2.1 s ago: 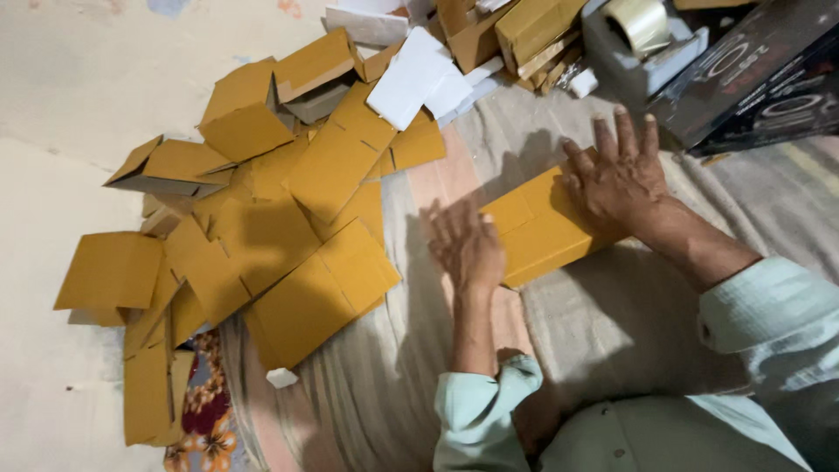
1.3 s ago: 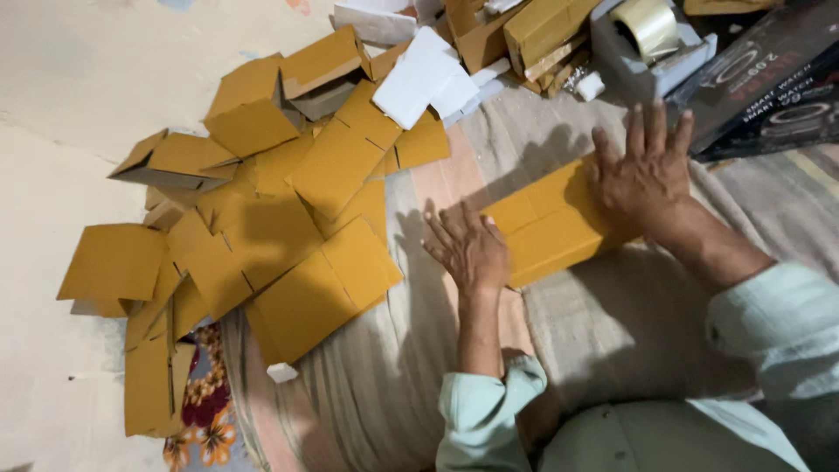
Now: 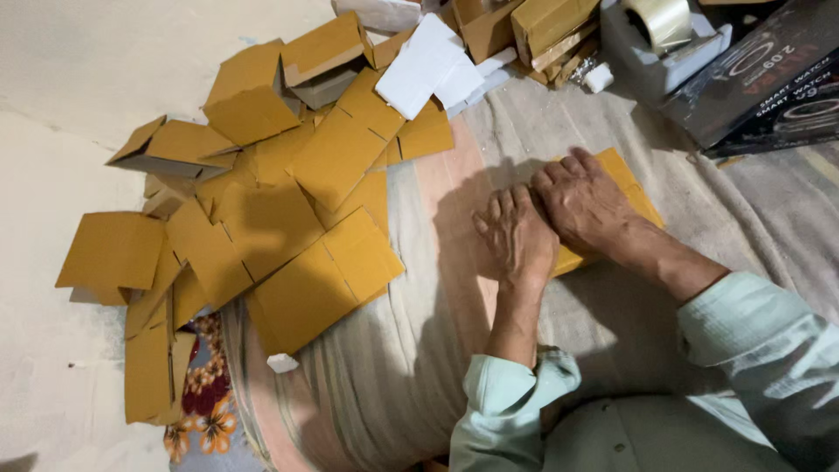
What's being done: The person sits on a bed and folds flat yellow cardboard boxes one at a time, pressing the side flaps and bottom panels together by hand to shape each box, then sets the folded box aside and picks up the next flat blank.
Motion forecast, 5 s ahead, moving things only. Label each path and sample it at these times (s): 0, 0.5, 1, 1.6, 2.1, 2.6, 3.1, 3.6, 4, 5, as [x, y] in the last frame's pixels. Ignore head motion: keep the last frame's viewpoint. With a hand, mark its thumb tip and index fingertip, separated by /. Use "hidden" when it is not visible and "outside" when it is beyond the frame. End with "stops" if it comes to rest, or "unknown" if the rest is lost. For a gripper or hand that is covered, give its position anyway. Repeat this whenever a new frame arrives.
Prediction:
yellow cardboard box: [577, 216] [562, 221] [562, 217] [559, 222] [558, 221] [557, 226] [561, 223] [559, 225] [555, 212] [550, 202]
left hand: [532, 196]/[515, 192] [527, 216]/[500, 190] [536, 216]/[505, 191] [534, 215]/[503, 187] [518, 229]/[496, 202] [511, 208]/[500, 196] [527, 209]/[491, 193] [514, 212]/[483, 196] [516, 229]/[496, 209] [492, 244]/[476, 206]
right hand: [544, 202]/[555, 182] [565, 192]/[573, 146] [558, 204]/[574, 153] [553, 211]/[559, 164] [559, 207]/[560, 161] [571, 187]/[583, 162] [568, 195]/[598, 138] [585, 189]/[614, 138] [587, 203]/[622, 152] [621, 190]/[616, 138]

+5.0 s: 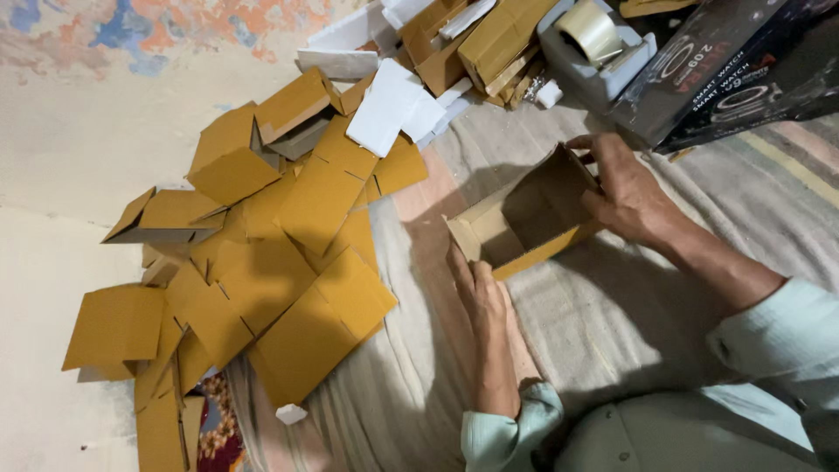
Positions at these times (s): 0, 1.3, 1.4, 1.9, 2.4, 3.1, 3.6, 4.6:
yellow cardboard box: [527, 215] [540, 226] [543, 229] [538, 227] [560, 230] [558, 233] [548, 241] [561, 234]
left hand: [479, 264]/[458, 229] [494, 247]/[503, 235] [493, 253]/[503, 240] [513, 243]/[457, 230] [497, 260]/[492, 237] [539, 230]/[507, 209] [490, 233]/[465, 219] [566, 194]/[539, 172]
right hand: [590, 194]/[576, 146] [575, 250]/[573, 218] [572, 260]/[577, 212] [568, 211]/[583, 142] [507, 256]/[507, 212] [547, 194]/[556, 154] [548, 191]/[552, 155] [557, 188]/[567, 149]

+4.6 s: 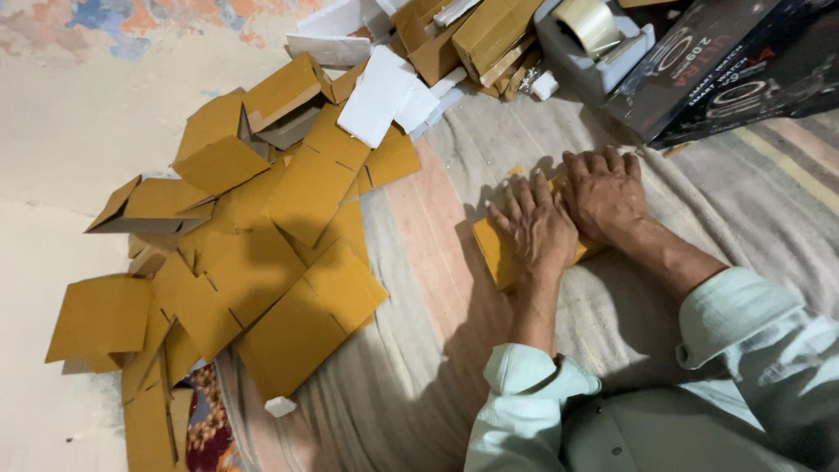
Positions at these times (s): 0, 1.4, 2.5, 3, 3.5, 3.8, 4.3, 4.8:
left hand: [559, 188]/[533, 165] [506, 207]/[483, 191] [498, 210]/[483, 205] [501, 207]/[497, 206] [507, 199]/[502, 205] [507, 208]/[499, 216] [528, 226]/[513, 200] [556, 274]/[527, 210]
right hand: [551, 182]/[562, 143] [528, 203]/[534, 155] [536, 188]/[544, 167] [509, 199]/[517, 197] [510, 196]/[520, 187] [531, 200]/[542, 180] [527, 232]/[524, 190] [539, 273]/[533, 203]

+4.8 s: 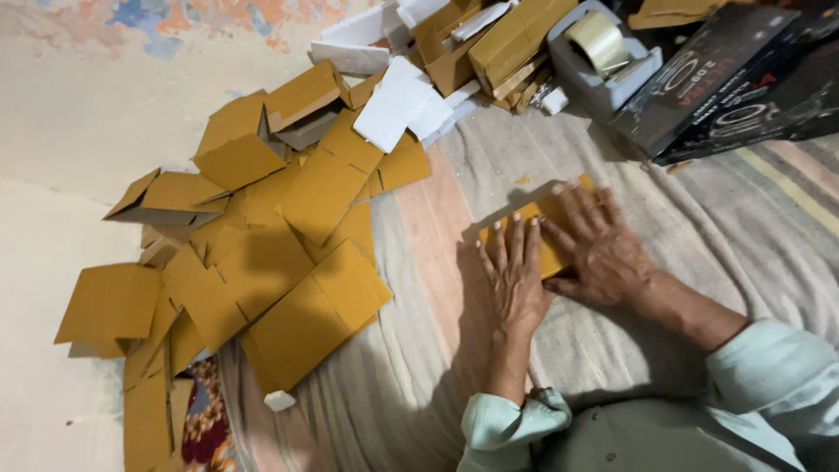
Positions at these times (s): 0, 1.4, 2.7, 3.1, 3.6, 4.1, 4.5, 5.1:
left hand: [558, 285]/[532, 220] [544, 281]/[519, 226] [505, 212]/[502, 214] [505, 208]/[501, 219] [521, 209]/[514, 207] stops
right hand: [542, 282]/[538, 213] [555, 279]/[542, 213] [533, 203]/[543, 202] [550, 173]/[552, 161] [515, 211]/[524, 204] [522, 206]/[537, 202] [530, 215]/[536, 202] [515, 209]/[521, 201]

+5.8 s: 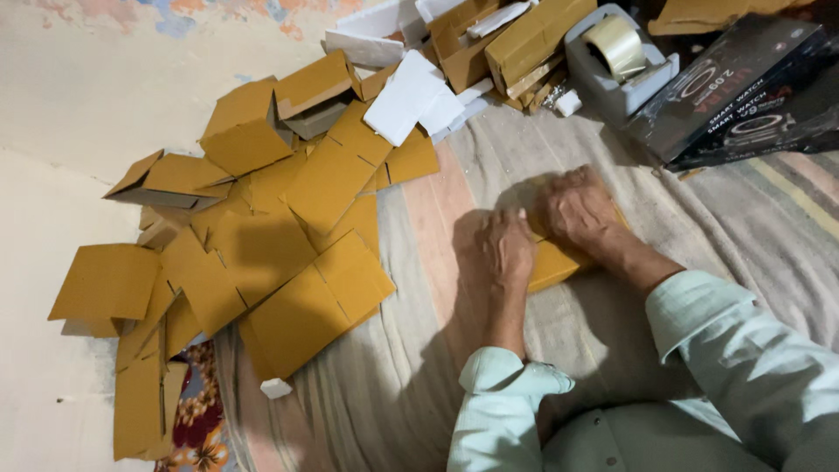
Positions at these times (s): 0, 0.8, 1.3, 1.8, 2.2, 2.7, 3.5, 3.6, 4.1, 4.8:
yellow cardboard box: [553, 239] [554, 237] [553, 232] [549, 228] [548, 237] [548, 248] [571, 251] [562, 253] [558, 255] [557, 259]
left hand: [521, 208]/[516, 214] [528, 231]/[512, 206] [544, 285]/[512, 237] [511, 229]/[480, 236] [518, 246]/[488, 226] [526, 298]/[503, 256] [524, 220]/[518, 213] [523, 217]/[517, 208] [526, 221]/[522, 222] [525, 224]/[519, 218]
right hand: [533, 203]/[536, 192] [549, 195]/[563, 169] [572, 274]/[564, 209] [553, 190]/[602, 143] [558, 223]/[588, 162] [594, 257]/[590, 236] [511, 226]/[514, 211] [507, 223]/[519, 221] [516, 223]/[531, 222] [544, 206]/[555, 192]

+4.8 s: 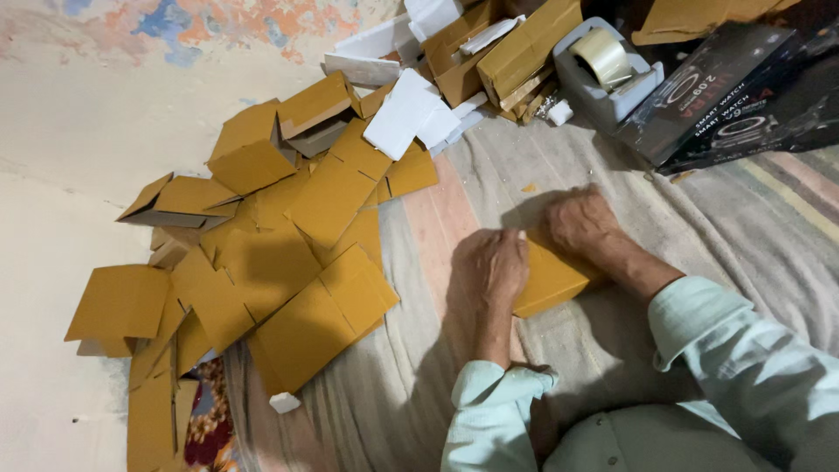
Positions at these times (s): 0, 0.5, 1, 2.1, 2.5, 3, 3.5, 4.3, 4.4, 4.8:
yellow cardboard box: [557, 265] [552, 257] [554, 258] [552, 259] [566, 258] [568, 275] [579, 237] hidden hidden hidden
flat yellow cardboard blank: [324, 320] [324, 320] [324, 320] [324, 320] [324, 320] [324, 320] [324, 320] [324, 313] [338, 295] [494, 230]
left hand: [525, 231]/[519, 226] [550, 279]/[523, 233] [551, 313]/[507, 258] [510, 252]/[495, 235] [514, 249]/[495, 242] [472, 285]/[488, 257] [439, 294]/[433, 282] [384, 301]/[392, 295] [408, 289]/[417, 282] [481, 290]/[501, 276]
right hand: [541, 213]/[552, 199] [543, 255]/[551, 198] [595, 293]/[555, 221] [566, 226]/[567, 192] [571, 216]/[581, 201] [600, 273]/[612, 215] [611, 232]/[618, 209] [397, 244]/[374, 255] [441, 297]/[438, 259] [576, 236]/[565, 221]

